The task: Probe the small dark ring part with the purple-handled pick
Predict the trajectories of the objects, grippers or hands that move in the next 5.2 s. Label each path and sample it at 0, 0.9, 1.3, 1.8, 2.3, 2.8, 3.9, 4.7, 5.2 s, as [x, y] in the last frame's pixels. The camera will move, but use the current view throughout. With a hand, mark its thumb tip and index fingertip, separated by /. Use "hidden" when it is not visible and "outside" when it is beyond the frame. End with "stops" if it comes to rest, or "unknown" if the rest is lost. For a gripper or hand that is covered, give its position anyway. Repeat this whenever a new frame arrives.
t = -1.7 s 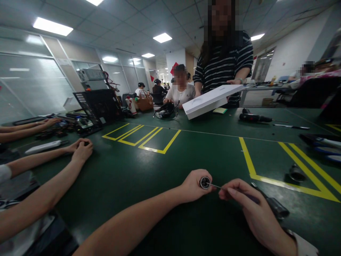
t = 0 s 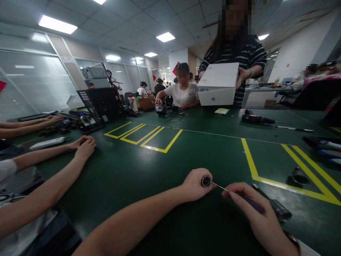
purple-handled pick: [238, 196] [230, 198] [229, 197] [229, 202] [227, 202] [231, 194] [231, 194] [233, 193] [243, 195]
left hand: [215, 188]/[211, 185] [213, 184]/[208, 182] [213, 182]/[207, 181] [210, 181]/[208, 181] [210, 181]/[208, 181] [209, 179]/[207, 179] [211, 186]/[208, 183] [212, 188]/[210, 185] [216, 186]/[213, 183]
right hand: [230, 192]/[225, 195] [223, 200]/[216, 196] [223, 199]/[218, 198] [224, 203]/[216, 197] [222, 206]/[214, 200] [222, 194]/[217, 191] [224, 193]/[218, 194] [228, 192]/[224, 194] [238, 187]/[236, 195]

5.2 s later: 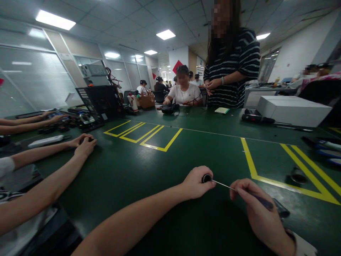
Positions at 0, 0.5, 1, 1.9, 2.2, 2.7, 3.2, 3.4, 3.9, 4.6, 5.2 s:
purple-handled pick: [242, 193] [245, 190] [226, 193] [276, 166] [275, 167] [272, 166] [270, 166] [270, 164] [238, 174] [234, 180] [235, 181]
dark metal socket with shank: [206, 178] [205, 178] [216, 194] [271, 165] [270, 165] [268, 164] [266, 164] [265, 164] [268, 166] stops
dark metal socket with shank: [277, 206] [277, 206] [277, 206] [277, 206] [277, 206] [265, 196] [252, 199] [229, 188] [209, 189] [216, 189] [214, 185]
left hand: [215, 184]/[213, 181] [213, 178]/[214, 182] [228, 207]/[227, 187] [236, 219]/[243, 196] [246, 227]/[254, 217] [287, 229]/[290, 219] [259, 219]/[265, 210] [234, 203]/[240, 193] [215, 200]/[222, 186] [215, 204]/[223, 195] [213, 197]/[221, 192]
right hand: [237, 186]/[235, 193] [242, 185]/[238, 191] [226, 203]/[215, 194] [270, 164]/[274, 164] [268, 164]/[273, 165] [266, 163]/[270, 163] [261, 167]/[264, 164] [259, 167]/[260, 162] [229, 175]/[229, 174] [227, 182]/[226, 179] [227, 182]/[225, 180]

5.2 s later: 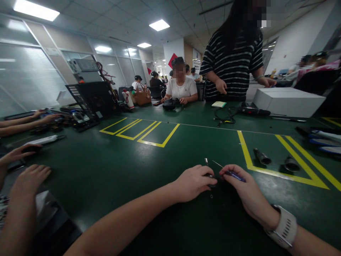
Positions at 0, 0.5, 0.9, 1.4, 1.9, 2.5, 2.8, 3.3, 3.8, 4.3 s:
purple-handled pick: [230, 172] [241, 171] [232, 179] [232, 173] [236, 179] [232, 181] [231, 178] [224, 188] [232, 183] [234, 185]
dark metal socket with shank: [209, 177] [204, 166] [206, 167] [204, 167] [206, 173] [204, 166] [203, 167] stops
left hand: [209, 189]/[217, 183] [206, 173]/[206, 159] [208, 175]/[208, 161] [206, 175]/[207, 161] [205, 181]/[216, 176] [206, 174]/[207, 160] [205, 174]/[206, 161] [203, 172]/[204, 164] stops
right hand: [223, 174]/[221, 172] [235, 168]/[230, 170] [224, 175]/[219, 180] [226, 168]/[223, 174] [228, 169]/[231, 182] [226, 170]/[227, 185] [226, 175]/[223, 184] [215, 187]/[212, 192] [227, 168]/[233, 187] [220, 176]/[228, 195]

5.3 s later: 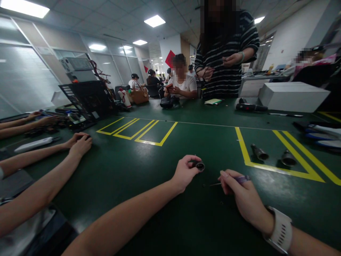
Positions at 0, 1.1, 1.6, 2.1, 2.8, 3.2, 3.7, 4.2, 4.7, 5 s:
purple-handled pick: [230, 182] [230, 180] [225, 173] [218, 182] [234, 180] [234, 183] [229, 182] [220, 179] [219, 182] [219, 184]
right hand: [220, 171]/[224, 190] [214, 173]/[222, 190] [218, 169]/[214, 174] [210, 181]/[205, 183] [227, 163]/[236, 185] [222, 166]/[236, 185] [224, 167]/[228, 188] [212, 178]/[208, 178] [212, 183]/[205, 181] [212, 185]/[204, 182]

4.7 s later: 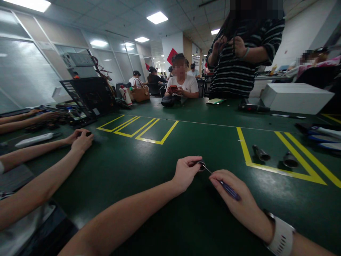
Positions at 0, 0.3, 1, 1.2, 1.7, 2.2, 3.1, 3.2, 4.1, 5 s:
purple-handled pick: [221, 182] [221, 183] [228, 181] [229, 181] [229, 182] [232, 182] [225, 183] [224, 181] [225, 185] [225, 182]
dark metal socket with shank: [200, 166] [200, 166] [196, 160] [193, 159] [190, 157] [194, 165] [197, 169] stops
left hand: [202, 164]/[203, 157] [203, 165]/[204, 159] [202, 166]/[200, 156] [202, 162]/[198, 157] [205, 165]/[196, 156] [211, 172]/[201, 166] [206, 170]/[200, 173] stops
right hand: [213, 182]/[206, 181] [213, 184]/[206, 181] [224, 181]/[216, 181] [227, 181]/[217, 181] [226, 184]/[224, 181] [229, 181]/[225, 180] [219, 178]/[215, 184] [220, 175]/[215, 181] [219, 181]/[215, 185] [220, 177]/[216, 180]

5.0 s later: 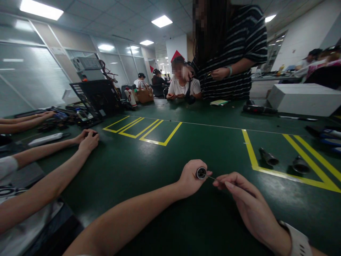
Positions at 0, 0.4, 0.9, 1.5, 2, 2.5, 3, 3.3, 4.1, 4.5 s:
purple-handled pick: [231, 186] [230, 189] [230, 190] [231, 189] [232, 188] [233, 187] [232, 191] [233, 189] [235, 195] [233, 187]
dark metal socket with shank: [201, 173] [201, 173] [202, 173] [202, 174] [203, 174] [204, 177] [203, 175] [202, 174] [205, 179] [204, 176]
left hand: [212, 173]/[204, 177] [209, 172]/[204, 176] [209, 172]/[205, 176] [209, 172]/[205, 176] [211, 174]/[206, 177] [214, 179]/[208, 180] [211, 176]/[206, 178] [214, 177]/[206, 179] stops
right hand: [226, 181]/[221, 184] [225, 184]/[221, 188] [225, 187]/[220, 190] [226, 184]/[221, 189] [227, 184]/[222, 186] [227, 179]/[223, 183] [228, 186]/[223, 191] [229, 184]/[226, 189] [225, 188]/[222, 195] [229, 181]/[225, 184]

